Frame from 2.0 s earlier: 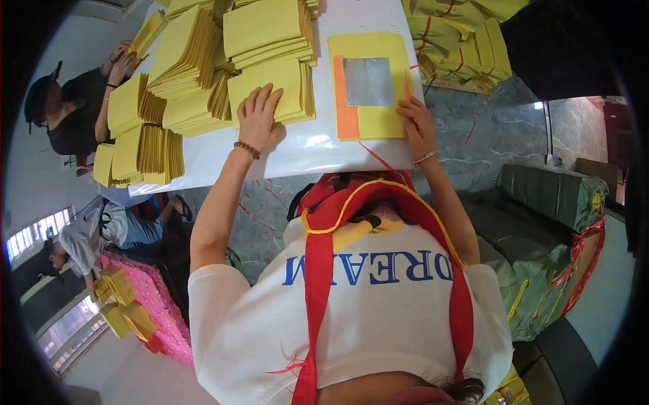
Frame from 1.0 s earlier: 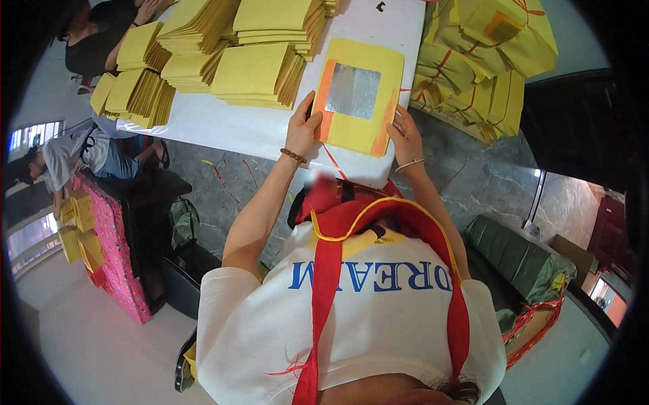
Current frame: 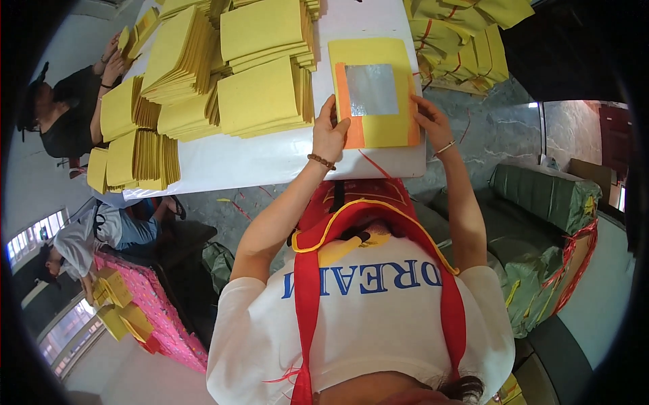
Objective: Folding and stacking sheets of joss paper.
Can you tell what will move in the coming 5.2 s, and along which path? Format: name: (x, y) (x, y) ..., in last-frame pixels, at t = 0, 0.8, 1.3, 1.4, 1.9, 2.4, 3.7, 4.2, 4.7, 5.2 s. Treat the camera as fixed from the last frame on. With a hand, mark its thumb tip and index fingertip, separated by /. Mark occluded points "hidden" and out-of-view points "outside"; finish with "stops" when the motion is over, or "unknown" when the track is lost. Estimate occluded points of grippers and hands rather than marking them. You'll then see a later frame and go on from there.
left hand: (348, 120)/(333, 98) (370, 152)/(373, 129) (365, 131)/(360, 128) (364, 127)/(359, 126) (358, 120)/(356, 124) (355, 116)/(354, 120) (357, 152)/(366, 134) (356, 134)/(357, 127) (365, 148)/(349, 97) (342, 118)/(359, 105)
right hand: (414, 115)/(411, 97) (415, 112)/(411, 97) (412, 115)/(407, 108) (413, 113)/(408, 107) (416, 108)/(406, 107) (428, 105)/(407, 104) (410, 121)/(409, 104) (417, 122)/(411, 103) (407, 121)/(409, 104) (408, 118)/(410, 102)

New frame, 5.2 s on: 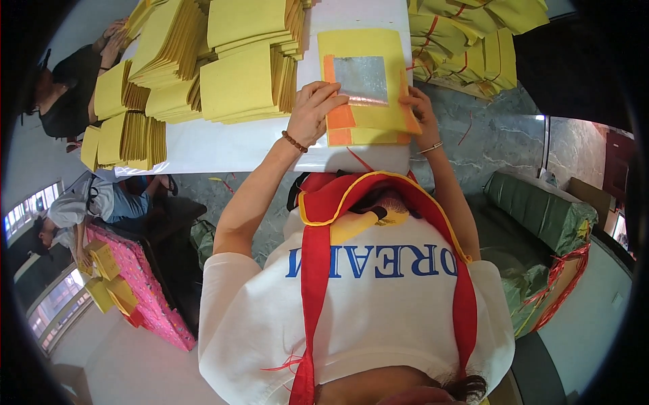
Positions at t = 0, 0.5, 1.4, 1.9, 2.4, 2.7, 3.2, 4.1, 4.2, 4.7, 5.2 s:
yellow joss paper sheets with silver foil: (365, 83) (364, 108) (364, 92) (364, 90) (365, 91) (366, 91) (331, 72) (251, 84) (250, 78) hidden hidden
stack of folded yellow joss paper: (244, 83) (244, 83) (244, 83) (244, 83) (244, 83) (244, 83) (244, 83) (244, 83) (252, 87) (254, 87) (251, 96)
left hand: (327, 109)/(346, 97) (332, 138)/(340, 126) (333, 93)/(325, 86) (380, 111)/(380, 83) (375, 123)/(380, 95) (369, 121)/(386, 97) (296, 97)/(311, 67) (244, 113)/(247, 84) (241, 106)/(236, 84) (214, 100)/(224, 104) (231, 112)/(241, 107)
right hand: (399, 115)/(402, 98) (400, 148)/(400, 139) (398, 101)/(405, 89) (398, 100)/(403, 91) (380, 139)/(388, 110) (400, 133)/(403, 109) (402, 129)/(412, 104) (297, 105)/(305, 74) (271, 98)/(292, 64) (286, 98)/(302, 57) (290, 102)/(296, 63)

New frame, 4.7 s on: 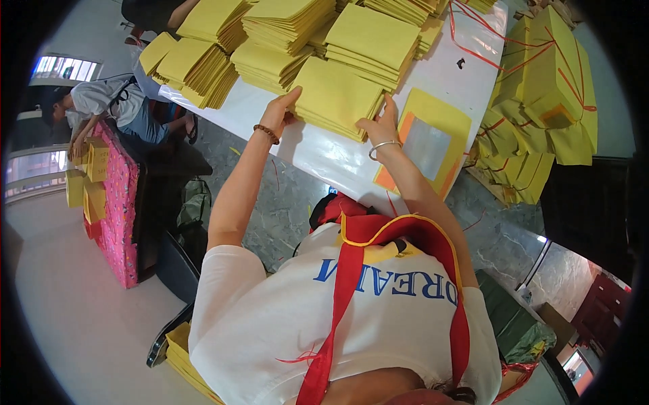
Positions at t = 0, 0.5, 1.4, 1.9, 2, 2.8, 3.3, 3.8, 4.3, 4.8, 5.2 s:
stack of folded yellow joss paper: (338, 98) (332, 104) (323, 127) (352, 104) (351, 109) (356, 120) (349, 121) (346, 119) (329, 99) (332, 93) (335, 91)
left hand: (297, 88)/(301, 95) (306, 107)/(314, 107) (311, 158)/(304, 123) (288, 104)/(302, 85) (301, 107)/(313, 88) (328, 115)/(321, 93) (327, 107)/(315, 96) (330, 111)/(306, 88) (312, 98)/(295, 98) (314, 88)/(298, 86) (298, 96)/(284, 102)
right hand: (356, 122)/(385, 95) (360, 128)/(379, 98) (345, 156)/(365, 98) (392, 111)/(370, 106) (397, 111)/(368, 103) (389, 119)/(358, 110) (379, 122)/(352, 114) (380, 124)/(357, 119) (351, 104)/(358, 97) (347, 103)/(364, 95) (429, 131)/(436, 116)

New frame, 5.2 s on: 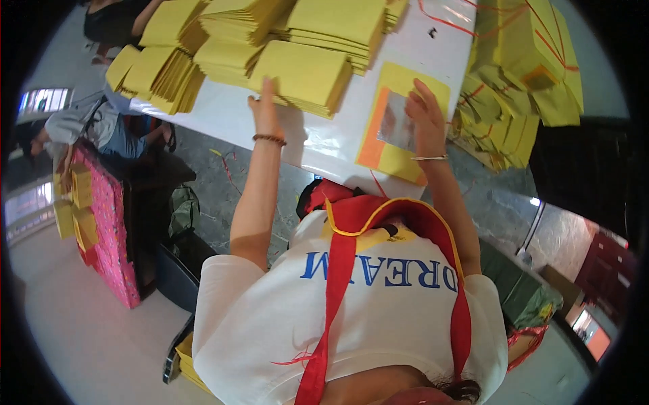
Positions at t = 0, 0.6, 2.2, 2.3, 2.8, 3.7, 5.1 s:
yellow joss paper sheets with silver foil: (404, 122) (411, 126) (417, 122) stops
left hand: (269, 84)/(256, 92) (372, 133)/(368, 116) (380, 142)/(379, 144) (381, 142)/(380, 145) (380, 143)/(381, 144) (381, 165)/(404, 154) (379, 164)/(394, 131)
right hand: (408, 103)/(414, 88) (433, 152)/(441, 139) (442, 160)/(430, 149) (434, 168)/(431, 152) (424, 164)/(430, 148) (421, 167)/(430, 149) (427, 159)/(431, 150)

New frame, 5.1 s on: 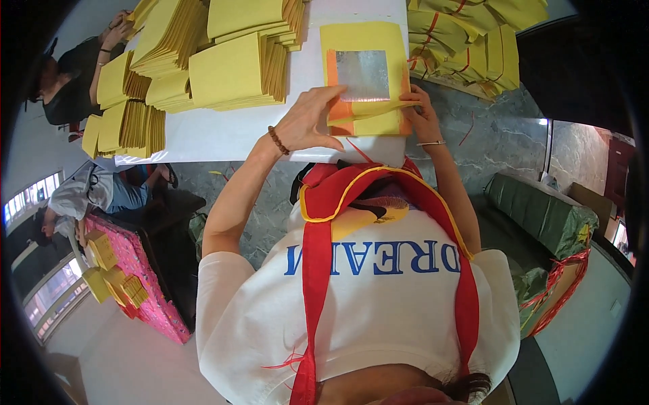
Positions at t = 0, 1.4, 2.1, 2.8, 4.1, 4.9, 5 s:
yellow joss paper sheets with silver foil: (365, 75) (363, 86) (363, 85) (364, 83) (306, 59) (242, 77) (242, 76)
left hand: (344, 130)/(345, 91) (330, 89)/(320, 95) (330, 90)/(326, 96) (381, 99)/(378, 72) (277, 85)/(284, 54) (238, 102)/(250, 74) (238, 103)/(250, 74)
right hand: (400, 107)/(401, 96) (395, 95)/(397, 79) (394, 93)/(396, 84) (393, 88)/(397, 81) (439, 95)/(434, 78) (409, 105)/(406, 95) (408, 105)/(406, 95)

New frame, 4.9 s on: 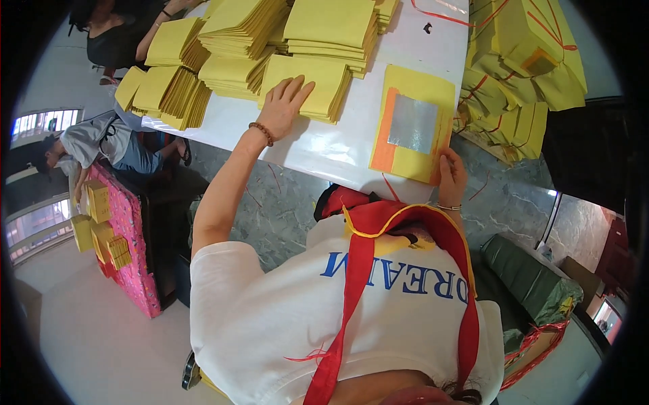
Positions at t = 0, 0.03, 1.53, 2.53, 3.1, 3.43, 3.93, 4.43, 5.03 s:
yellow joss paper sheets with silver foil: (414, 125) (414, 125) (413, 124) (415, 119) (408, 145) (411, 130) (410, 124) stops
left hand: (291, 107)/(312, 84) (291, 107)/(312, 84) (386, 158)/(386, 154) (383, 153)/(391, 133) (367, 154)/(386, 148) (380, 132)/(372, 134) (380, 122)/(378, 123) (378, 120)/(373, 114) (416, 145)/(423, 125)
right hand: (444, 158)/(444, 148) (443, 158)/(443, 148) (438, 153)/(437, 149) (432, 159)/(439, 148) (433, 178)/(434, 164) (433, 154)/(435, 149) (434, 134)/(441, 130) (436, 133)/(450, 128) (433, 139)/(441, 132)

